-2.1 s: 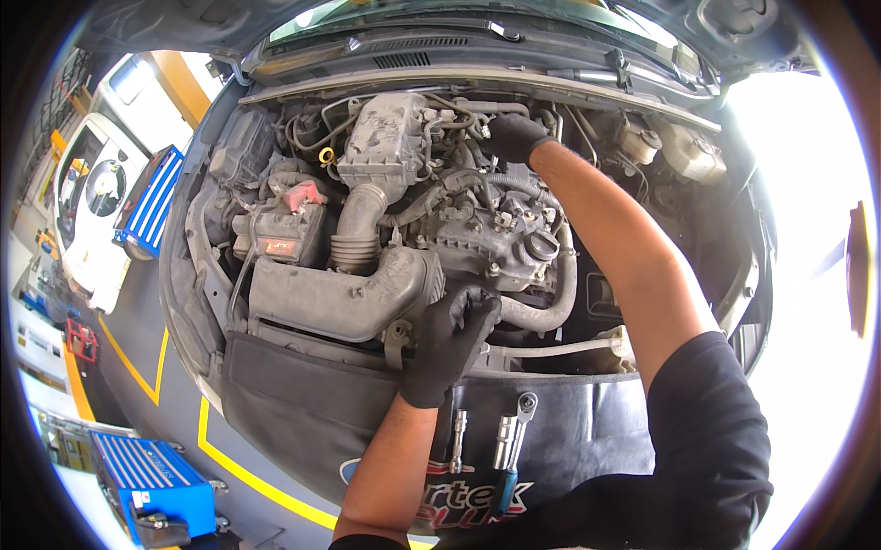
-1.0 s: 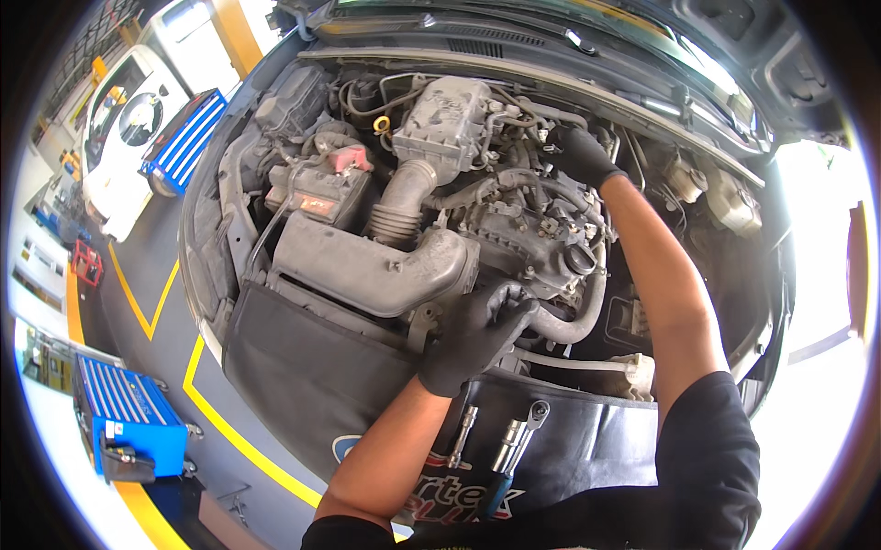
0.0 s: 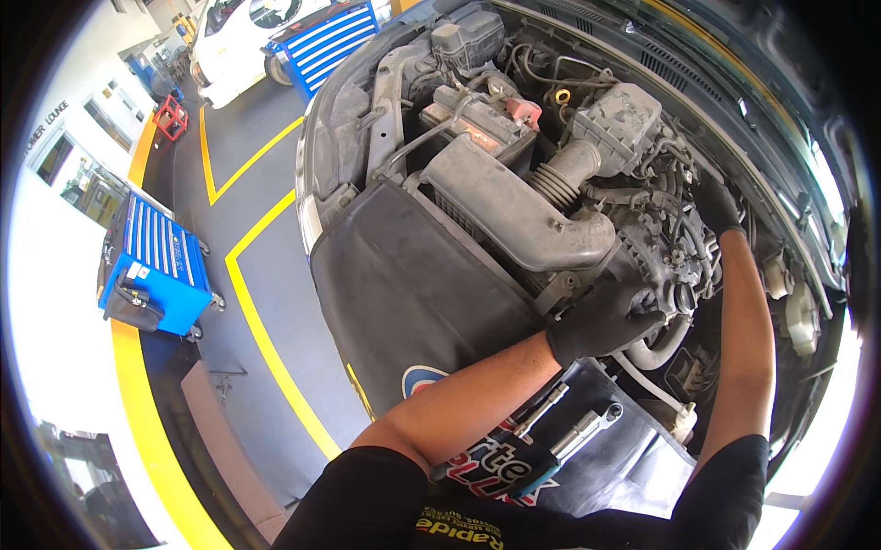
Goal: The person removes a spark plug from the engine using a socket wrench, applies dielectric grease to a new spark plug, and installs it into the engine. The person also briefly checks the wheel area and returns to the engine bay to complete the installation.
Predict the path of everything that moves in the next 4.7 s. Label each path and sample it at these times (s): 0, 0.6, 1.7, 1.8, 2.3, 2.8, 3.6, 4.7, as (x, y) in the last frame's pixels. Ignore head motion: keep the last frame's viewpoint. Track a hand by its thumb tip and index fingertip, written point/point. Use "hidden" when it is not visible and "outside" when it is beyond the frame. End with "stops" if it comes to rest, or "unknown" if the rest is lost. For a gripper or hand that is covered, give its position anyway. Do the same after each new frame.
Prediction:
left hand: (656, 320)/(656, 289) (660, 317)/(649, 290) (651, 320)/(646, 315) (651, 319)/(646, 313) (650, 317)/(646, 307) (653, 322)/(652, 301) stops

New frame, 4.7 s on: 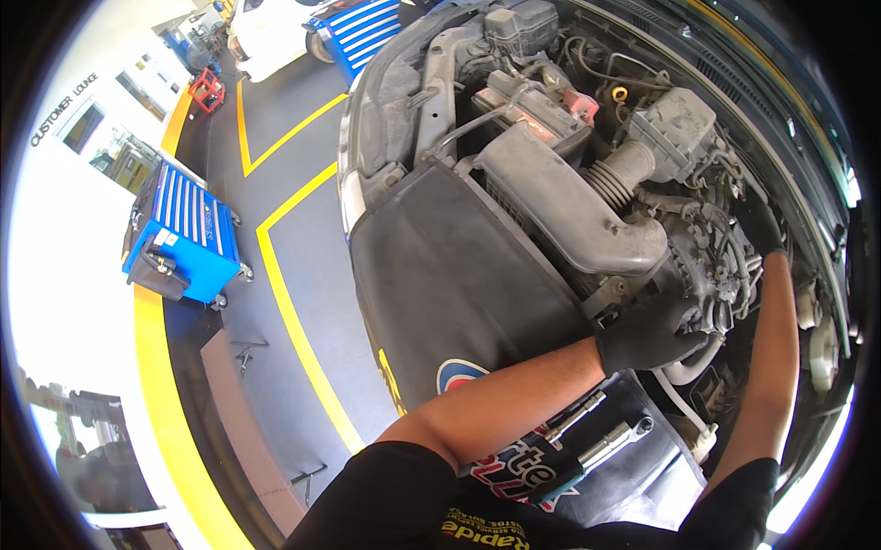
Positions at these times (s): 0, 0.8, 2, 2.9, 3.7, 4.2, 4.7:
long chrome extension with spark plug socket: hidden hidden (784, 233) (751, 212) (743, 202) hidden hidden
left hand: (703, 336)/(697, 312) (700, 340)/(692, 309) (703, 338)/(704, 322) (730, 193)/(734, 186) (725, 199)/(729, 183) (743, 206)/(762, 209) (718, 188)/(726, 185)
right hand: (735, 205)/(741, 193) (735, 201)/(734, 180) (723, 345)/(727, 355) (716, 348)/(718, 349) (710, 346)/(714, 345) (697, 338)/(708, 333) (694, 333)/(716, 317)

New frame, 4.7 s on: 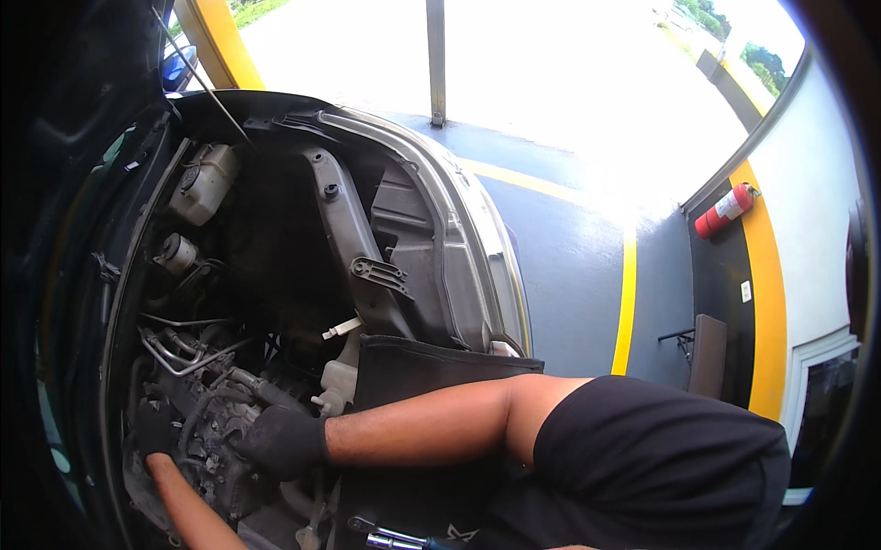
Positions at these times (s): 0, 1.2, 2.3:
left hand: (163, 418)/(156, 405) (163, 403)/(152, 389) outside
right hand: (268, 467)/(242, 445) (270, 464)/(259, 452) (215, 469)/(213, 503)

